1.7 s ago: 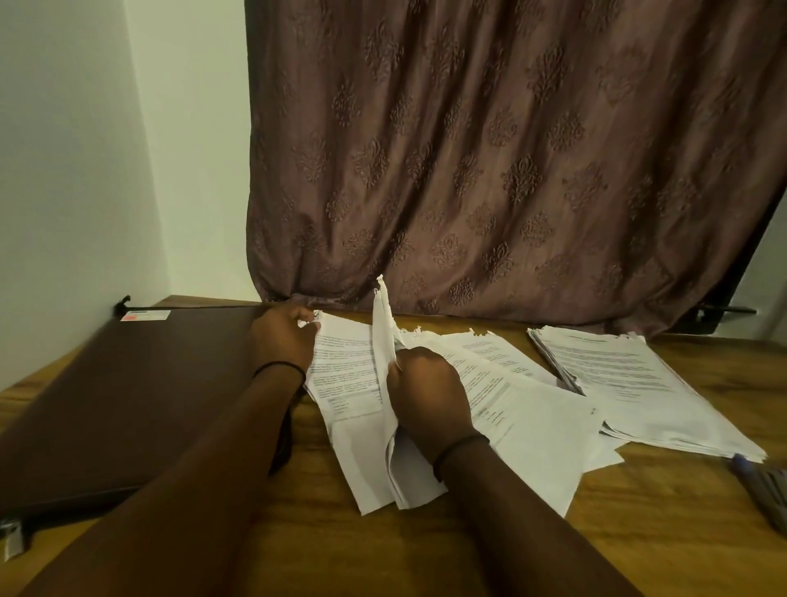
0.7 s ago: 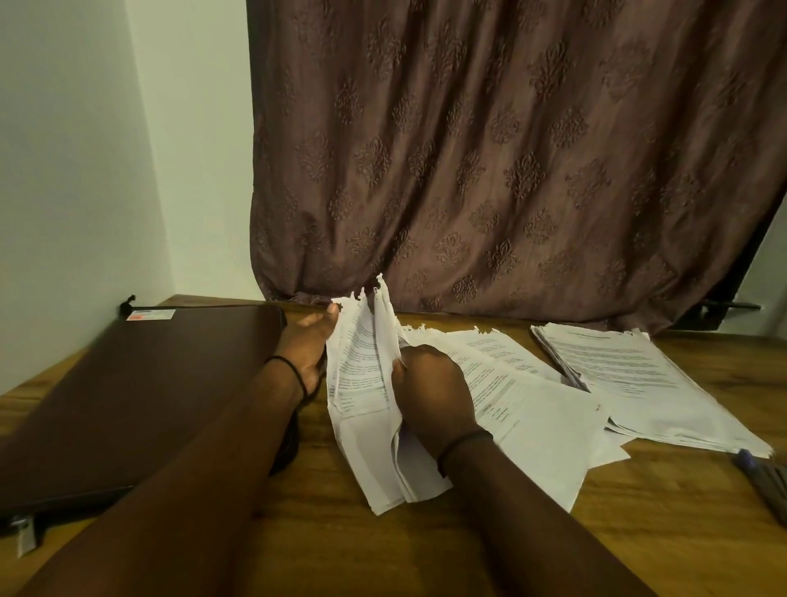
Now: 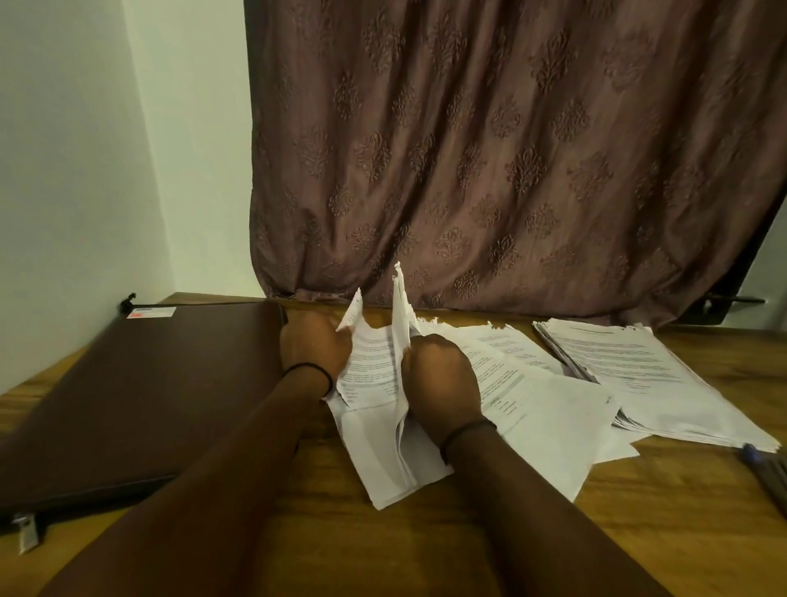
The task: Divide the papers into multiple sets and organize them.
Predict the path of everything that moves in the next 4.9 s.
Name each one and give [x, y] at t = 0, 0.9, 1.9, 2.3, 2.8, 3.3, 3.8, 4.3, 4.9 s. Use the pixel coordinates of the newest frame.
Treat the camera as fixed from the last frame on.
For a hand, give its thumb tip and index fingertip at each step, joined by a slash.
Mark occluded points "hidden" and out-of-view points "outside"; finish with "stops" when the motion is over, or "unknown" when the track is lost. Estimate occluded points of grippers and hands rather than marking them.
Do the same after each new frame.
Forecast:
stack of transcript papers: [407, 384] [410, 394] [442, 315] [417, 306] [598, 364] [612, 358] [632, 372] [625, 365] [618, 365]
printed letter sheet: [354, 345] [367, 249] hidden hidden hidden hidden hidden hidden hidden
left hand: [352, 318]/[328, 323] [336, 175]/[331, 200] [374, 161]/[379, 153] [328, 185]/[342, 176] [549, 303]/[543, 286] [573, 193]/[570, 195] [573, 220]/[573, 230] [570, 159]/[567, 153] [509, 154]/[512, 153]
right hand: [405, 350]/[408, 338] [413, 342]/[413, 369] [407, 171]/[419, 148] [479, 240]/[497, 222] [682, 342]/[685, 313] [733, 269]/[725, 259] [736, 334]/[726, 322] [772, 293]/[758, 288] outside/[751, 303]

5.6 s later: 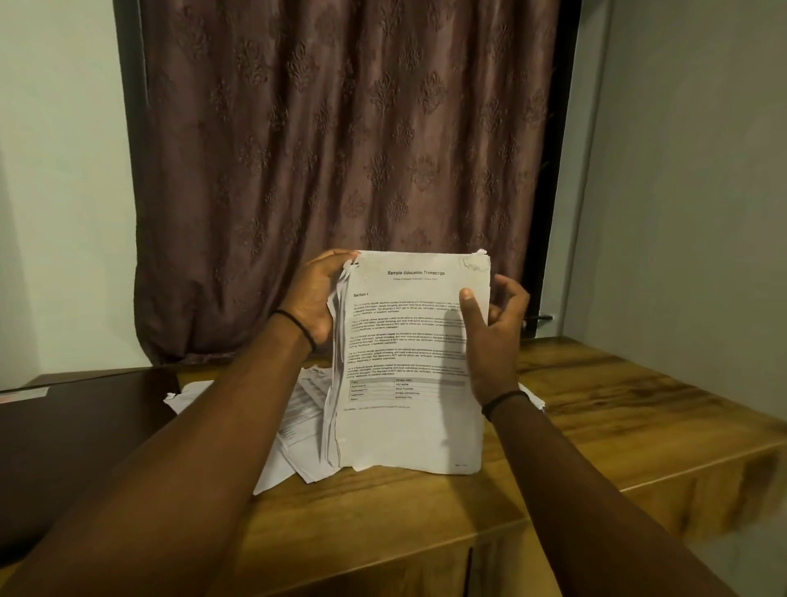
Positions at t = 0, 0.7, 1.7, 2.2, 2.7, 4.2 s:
stack of transcript papers: [409, 362] [420, 349] [454, 361] [450, 364] [449, 370] [614, 394]
left hand: [358, 257]/[362, 261] [392, 312]/[398, 304] [411, 288]/[415, 288] [409, 268]/[413, 265] [414, 379]/[413, 362] [553, 386]/[534, 385]
right hand: [464, 294]/[491, 280] [469, 317]/[468, 316] [509, 289]/[498, 296] [510, 271]/[498, 283] [490, 384]/[485, 376] [661, 413]/[659, 406]

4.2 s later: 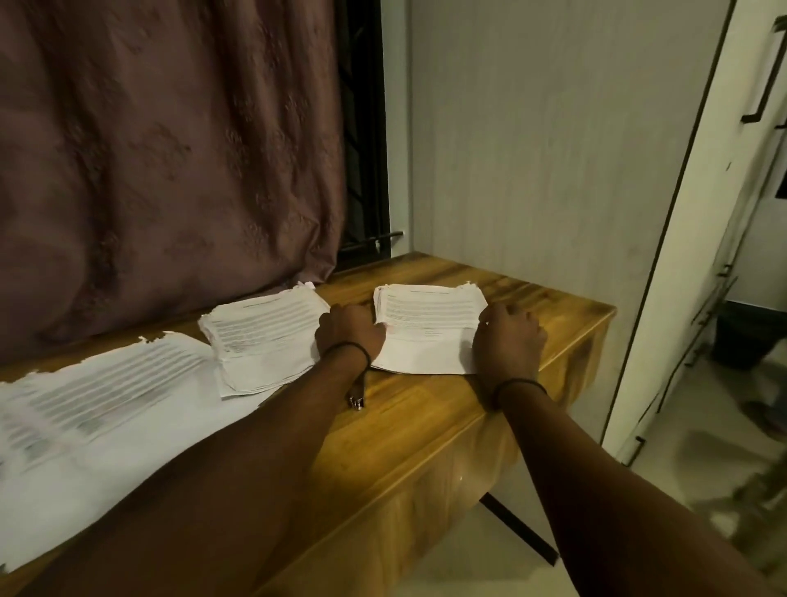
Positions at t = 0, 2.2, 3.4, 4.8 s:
stack of transcript papers: [428, 327] [171, 359] stops
loose pile of printed papers: [98, 431] outside outside [74, 454]
left hand: [382, 320]/[364, 324] outside outside outside
right hand: [493, 326]/[491, 317] [32, 377]/[86, 358] outside outside

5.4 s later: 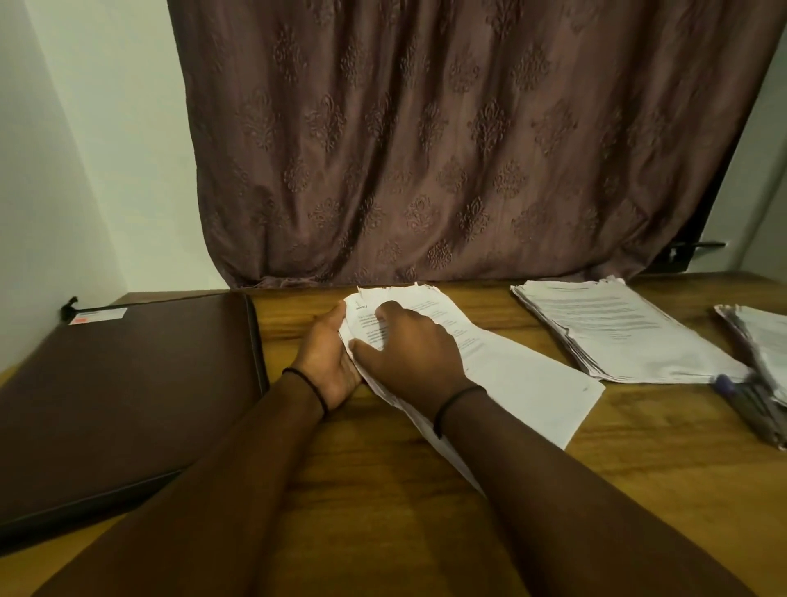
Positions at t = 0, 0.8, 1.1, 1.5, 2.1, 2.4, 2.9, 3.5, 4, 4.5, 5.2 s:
loose pile of printed papers: [480, 375] [494, 383] [496, 383] [495, 381] [495, 380] [498, 379] [499, 380] [502, 379] [501, 381] [500, 383] [503, 377]
left hand: [344, 303]/[381, 307] [340, 300]/[377, 308] [358, 313]/[380, 312] [342, 308]/[375, 311] [333, 297]/[374, 306] [320, 293]/[380, 311] [365, 306]/[384, 317] [354, 316]/[374, 315] [368, 321]/[377, 319] [359, 326]/[355, 307] [357, 318]/[359, 333]
right hand: [353, 333]/[378, 309] [413, 307]/[410, 287] [393, 310]/[403, 306] [405, 322]/[399, 283] [374, 323]/[381, 330] [365, 337]/[378, 329] [398, 324]/[400, 331] [405, 317]/[400, 315] [403, 321]/[397, 337] [397, 313]/[412, 339] [408, 307]/[407, 339]

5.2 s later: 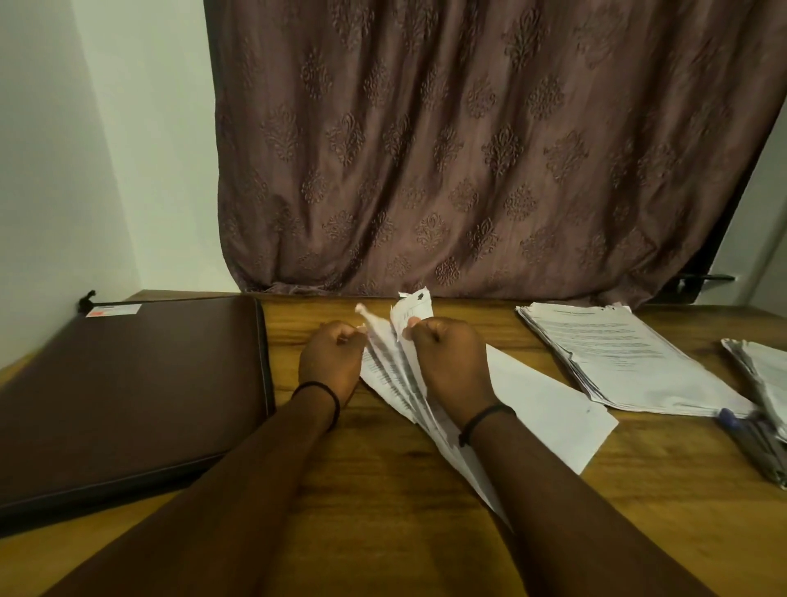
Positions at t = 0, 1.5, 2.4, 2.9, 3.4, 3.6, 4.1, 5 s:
loose pile of printed papers: [504, 396] [504, 395] [503, 399] [507, 401] [508, 400] [509, 395] [508, 389] [614, 489]
creased sheet with heading: hidden hidden hidden hidden hidden [391, 350] [345, 269] [498, 56]
left hand: [364, 328]/[364, 343] [361, 332]/[359, 337] [371, 318]/[374, 327] [356, 345]/[372, 337] [382, 330]/[361, 337] [384, 330]/[360, 303] [303, 136]/[303, 145] [421, 100]/[385, 72]
right hand: [414, 321]/[412, 352] [380, 338]/[391, 329] [406, 341]/[411, 367] [412, 335]/[411, 348] [413, 336]/[412, 352] [423, 326]/[421, 324] [374, 338]/[387, 340] [439, 142]/[422, 120]

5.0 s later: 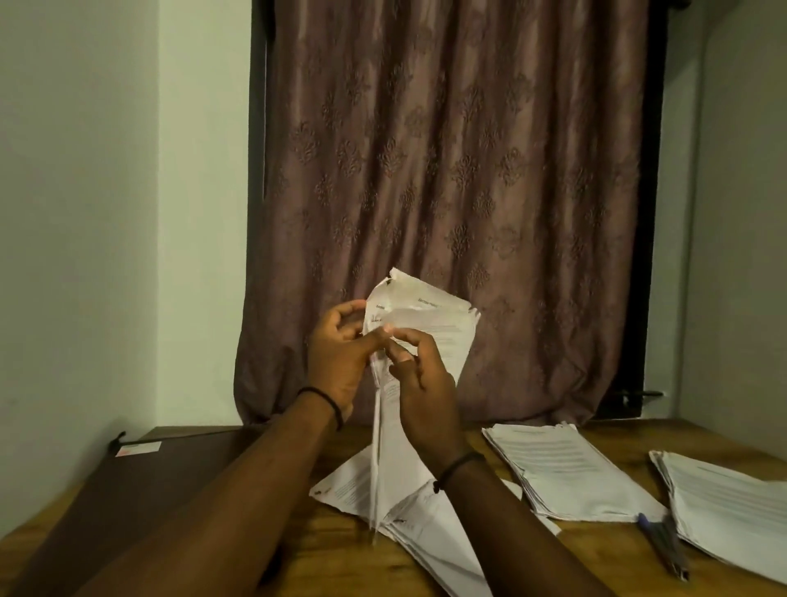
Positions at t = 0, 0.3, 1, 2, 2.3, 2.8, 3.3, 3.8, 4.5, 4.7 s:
creased sheet with heading: [424, 302] [384, 280] [379, 312] [432, 250] [431, 272] [406, 381] [405, 411] [428, 431] [392, 454] [391, 467]
printed sheet with torn top: [412, 412] [398, 420] [393, 445] [368, 420] [311, 386] [291, 373] [357, 337] [447, 560] [479, 494] [466, 490]
left hand: [386, 321]/[367, 304] [347, 314]/[342, 302] [347, 343]/[338, 325] [314, 382]/[312, 401] [268, 341]/[259, 339] [245, 333]/[242, 333] [363, 359]/[374, 359] [387, 380]/[398, 378] [315, 418]/[329, 439] [319, 454]/[295, 462]
right hand: [396, 344]/[387, 333] [450, 321]/[474, 313] [421, 323]/[422, 341] [524, 225]/[515, 228] [536, 227]/[525, 227] [477, 273]/[472, 282] [459, 301]/[460, 318] [435, 325]/[454, 305] [398, 463]/[396, 443] [396, 475]/[394, 459]

